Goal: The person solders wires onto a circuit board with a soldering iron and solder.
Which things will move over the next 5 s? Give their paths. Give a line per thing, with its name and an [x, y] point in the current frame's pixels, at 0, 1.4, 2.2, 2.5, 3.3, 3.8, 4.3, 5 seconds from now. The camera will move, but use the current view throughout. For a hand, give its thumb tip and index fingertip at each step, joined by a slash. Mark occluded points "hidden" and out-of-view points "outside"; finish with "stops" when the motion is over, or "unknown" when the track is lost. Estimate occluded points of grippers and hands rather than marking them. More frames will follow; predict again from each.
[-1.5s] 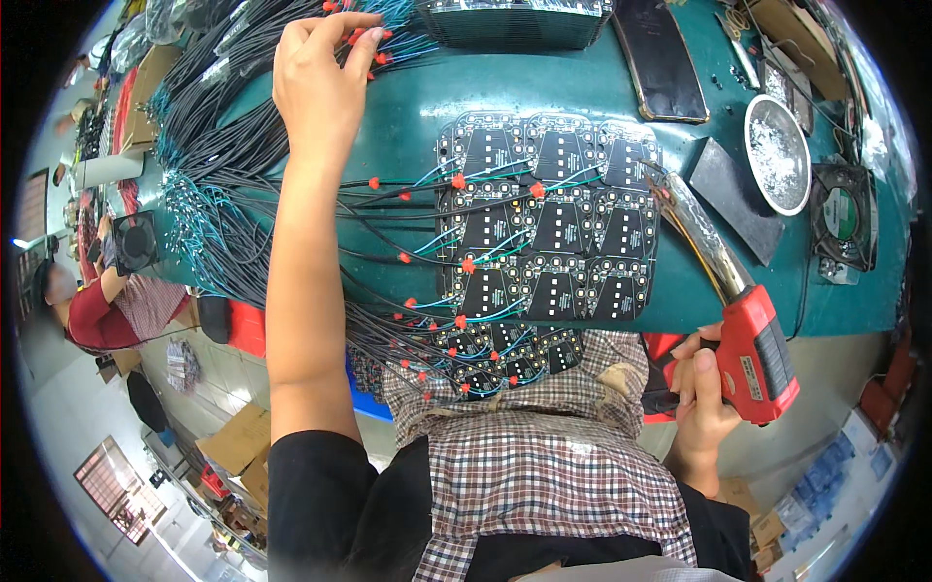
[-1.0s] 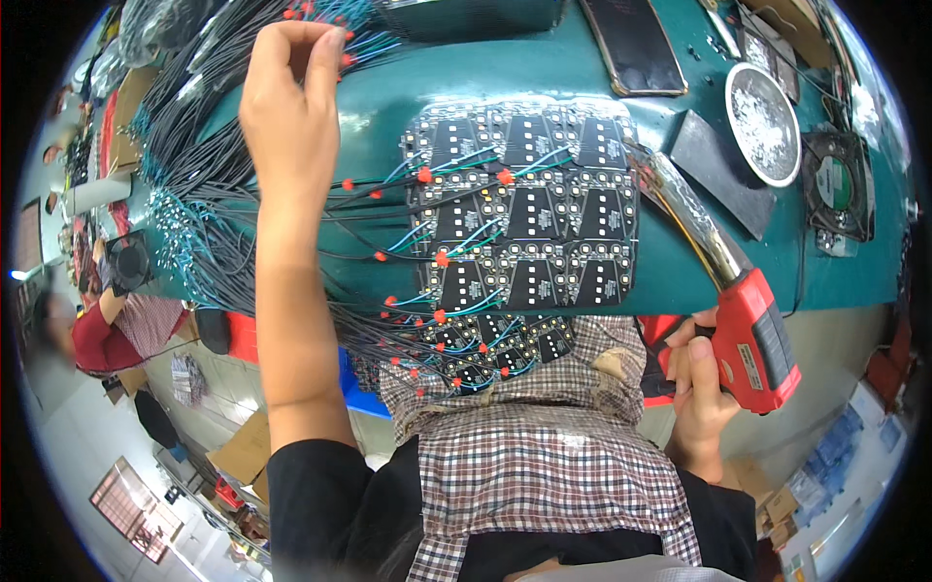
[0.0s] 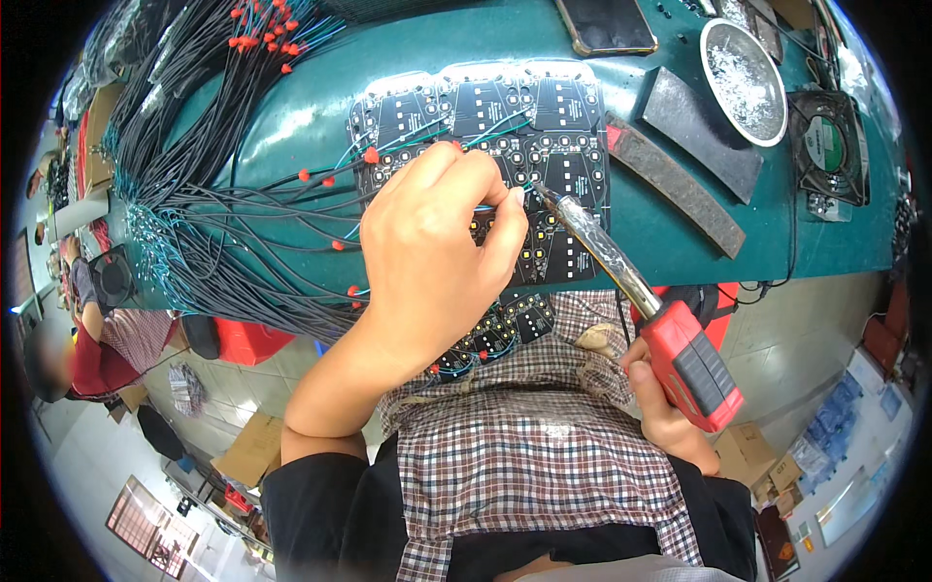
red soldering gun: [667, 326] [670, 332] [716, 317] [717, 315] [703, 346] [659, 362] [653, 359] [664, 364]
black cable with red grommet: hidden hidden hidden [262, 34] [315, 252] [366, 259] stops
left hand: [505, 199]/[485, 210] [511, 204]/[500, 205] [269, 35]/[259, 32] [273, 26]/[261, 30] [454, 232]/[446, 227] [510, 258]/[491, 263] unknown
right hand: [620, 369]/[626, 348] [624, 376]/[630, 360] [667, 356]/[669, 353] [669, 354]/[672, 354] [654, 381]/[653, 382] [618, 396]/[623, 382] [613, 391]/[619, 380] [621, 397]/[625, 389]

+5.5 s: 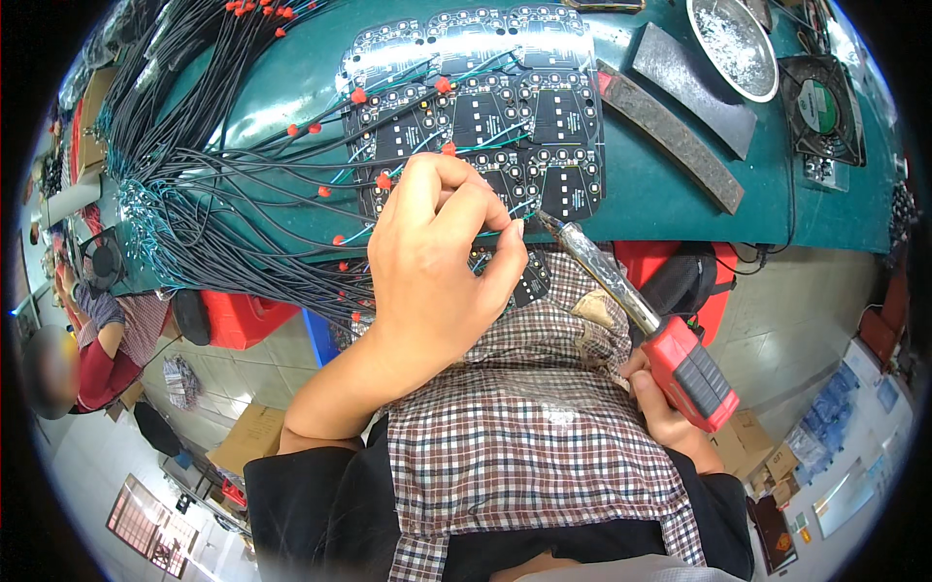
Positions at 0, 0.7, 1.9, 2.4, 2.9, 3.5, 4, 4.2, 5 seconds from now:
red soldering gun: [667, 339] [706, 344] [772, 329] [770, 318] [689, 310] [618, 271] [623, 274] [650, 281] [651, 296]
black circuit board panel: [476, 116] [478, 127] [434, 253] [451, 291] stops
black cable with red grommet: hidden hidden [251, 181] [239, 186] [271, 255] [280, 246] [288, 246] [290, 246] [299, 245]
left hand: [501, 229]/[490, 228] [496, 243]/[481, 238] [471, 287]/[488, 259] [312, 206]/[310, 193] [406, 199]/[394, 199] [417, 194]/[403, 201] [422, 196]/[406, 201] [425, 196]/[409, 200] [442, 216]/[430, 213]
right hand: [623, 380]/[627, 368] [650, 373]/[652, 366] [718, 341]/[715, 324] [716, 340]/[711, 321] [627, 345]/[628, 334] [580, 328]/[582, 305] [586, 330]/[589, 311] [595, 333]/[599, 317] [605, 346]/[605, 330]

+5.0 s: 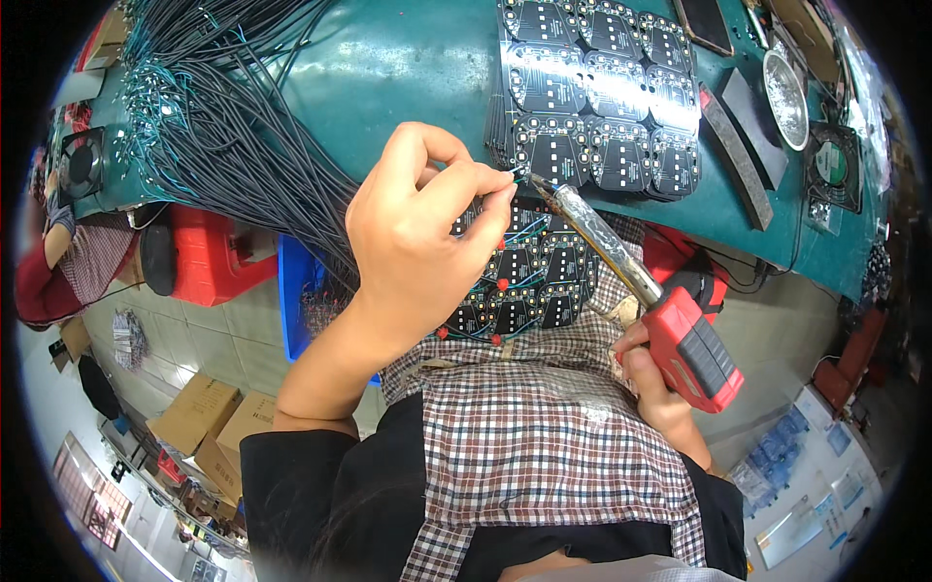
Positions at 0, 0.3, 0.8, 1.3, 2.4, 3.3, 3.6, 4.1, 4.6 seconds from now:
red soldering gun: [668, 311] [669, 312] [670, 307] [664, 304] [723, 294] [676, 298] [667, 291] [677, 291] [684, 291]
black cable with red grommet: [341, 182] [344, 184] [338, 176] [342, 181] [315, 207] stops
left hand: [498, 193]/[494, 185] [497, 195]/[503, 184] [494, 186]/[496, 178] [491, 186]/[502, 176] outside [489, 138]/[465, 149] [489, 132]/[468, 144] [493, 134]/[472, 141] [496, 140]/[487, 131]
right hand: [619, 356]/[621, 340] [619, 355]/[620, 343] [619, 351]/[622, 332] [618, 351]/[620, 336] [672, 333]/[672, 305] [618, 346]/[627, 325] [610, 339]/[621, 316] [616, 338]/[623, 320] [627, 336]/[630, 318]

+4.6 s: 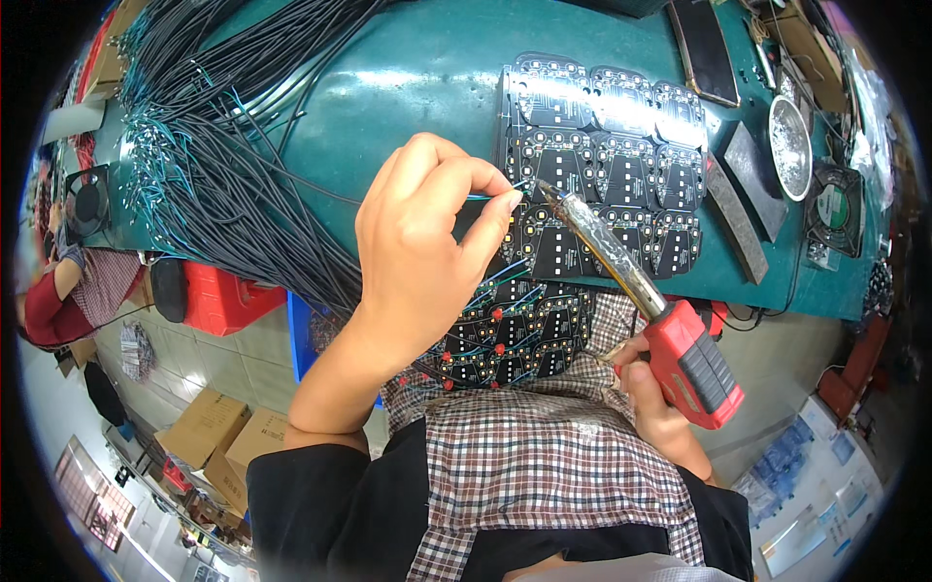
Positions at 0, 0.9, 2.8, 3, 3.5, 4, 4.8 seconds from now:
red soldering gun: [673, 324] [677, 326] [663, 277] [661, 280] [676, 277] [669, 266] [672, 262]
left hand: [499, 195]/[490, 189] [500, 209]/[490, 206] [500, 140]/[476, 146] [503, 141]/[478, 147] [505, 133]/[481, 143] [500, 132]/[479, 144] [505, 128]/[487, 132]
right hand: [619, 365]/[622, 350] [624, 370]/[625, 361] [611, 336]/[619, 312] [610, 335]/[618, 314] [617, 336]/[627, 313] [613, 328]/[624, 304] [612, 326]/[624, 303]

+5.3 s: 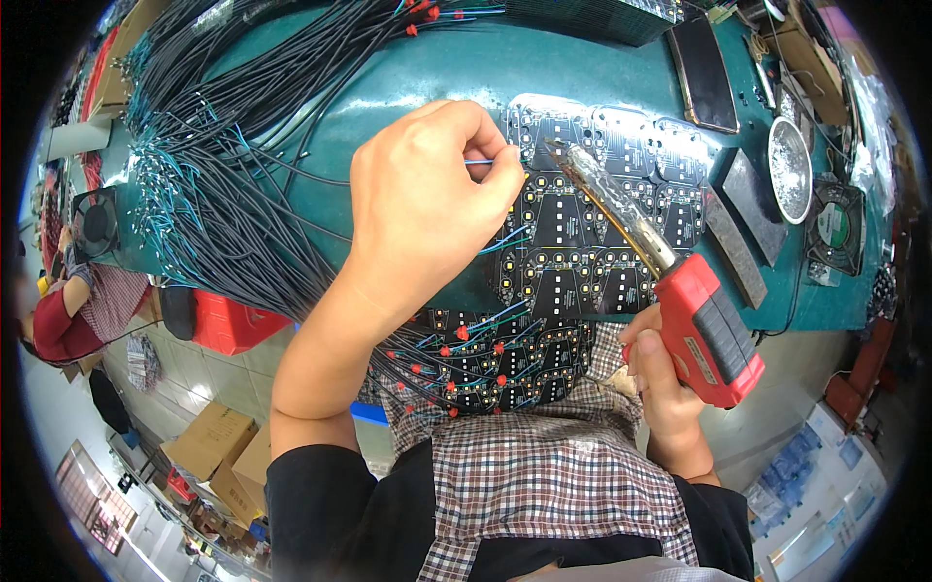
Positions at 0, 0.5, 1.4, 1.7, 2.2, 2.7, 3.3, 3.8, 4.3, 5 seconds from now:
red soldering gun: [683, 282] [676, 271] [735, 287] [740, 288] [682, 284] [681, 280] [700, 293] [687, 294] [713, 296] [740, 301]
black cable with red grommet: [328, 180] [323, 182] [383, 189] stops
black cable with red grommet: hidden hidden [399, 5] [363, 114] [390, 149] [391, 152] [395, 148] [393, 150] [388, 148] [405, 159]
left hand: [503, 154]/[483, 159] [503, 150]/[482, 152] [415, 7]/outside [549, 108]/[522, 109] [546, 150]/[522, 158] [543, 154]/[521, 159] [554, 158]/[535, 160] [555, 167]/[536, 164] [552, 164]/[536, 163] [427, 3]/[409, 0]
right hand: [640, 329]/[632, 330] [621, 333]/[627, 306] [681, 332]/[681, 310] [685, 332]/[683, 308] [634, 339]/[644, 315] [628, 337]/[640, 314] [657, 341]/[657, 318] [635, 347]/[642, 329] [665, 340]/[659, 337] [691, 339]/[681, 335]

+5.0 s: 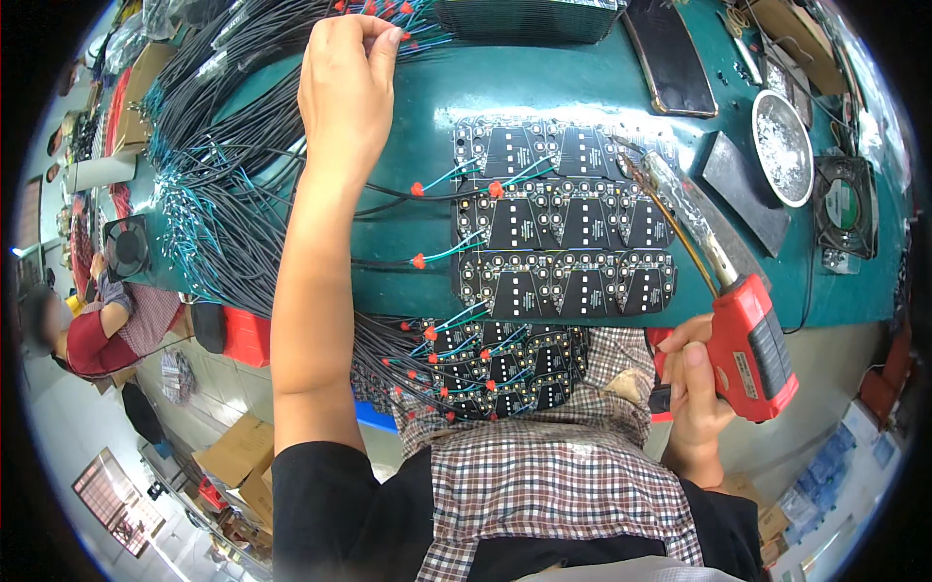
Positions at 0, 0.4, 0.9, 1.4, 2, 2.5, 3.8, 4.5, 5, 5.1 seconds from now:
red soldering gun: [740, 301] [738, 307] [692, 359] [666, 352] [677, 352] [683, 355] [705, 349] [708, 369] [668, 398] [663, 397]
black cable with red grommet: hidden [384, 42] [372, 253] [373, 253] [375, 252] [377, 251] [387, 243] stops
black cable with red grommet: hidden hidden hidden hidden hidden hidden hidden [462, 238] [380, 284] [378, 285]
left hand: [401, 35]/[385, 35] [391, 41]/[380, 46] [520, 227]/[511, 228] [523, 228]/[505, 236] [524, 230]/[504, 236] [531, 237]/[519, 235] [470, 133]/[456, 130] [501, 214]/[482, 214] [520, 289]/[508, 288] [518, 289]/[505, 290]
right hand: [687, 344]/[679, 340] [684, 353]/[677, 351] [636, 398]/[640, 388] [615, 399]/[624, 381] [624, 399]/[630, 385] [630, 398]/[635, 382] [657, 389]/[661, 365] [654, 406]/[659, 385] [625, 427]/[628, 418] [621, 427]/[626, 417]

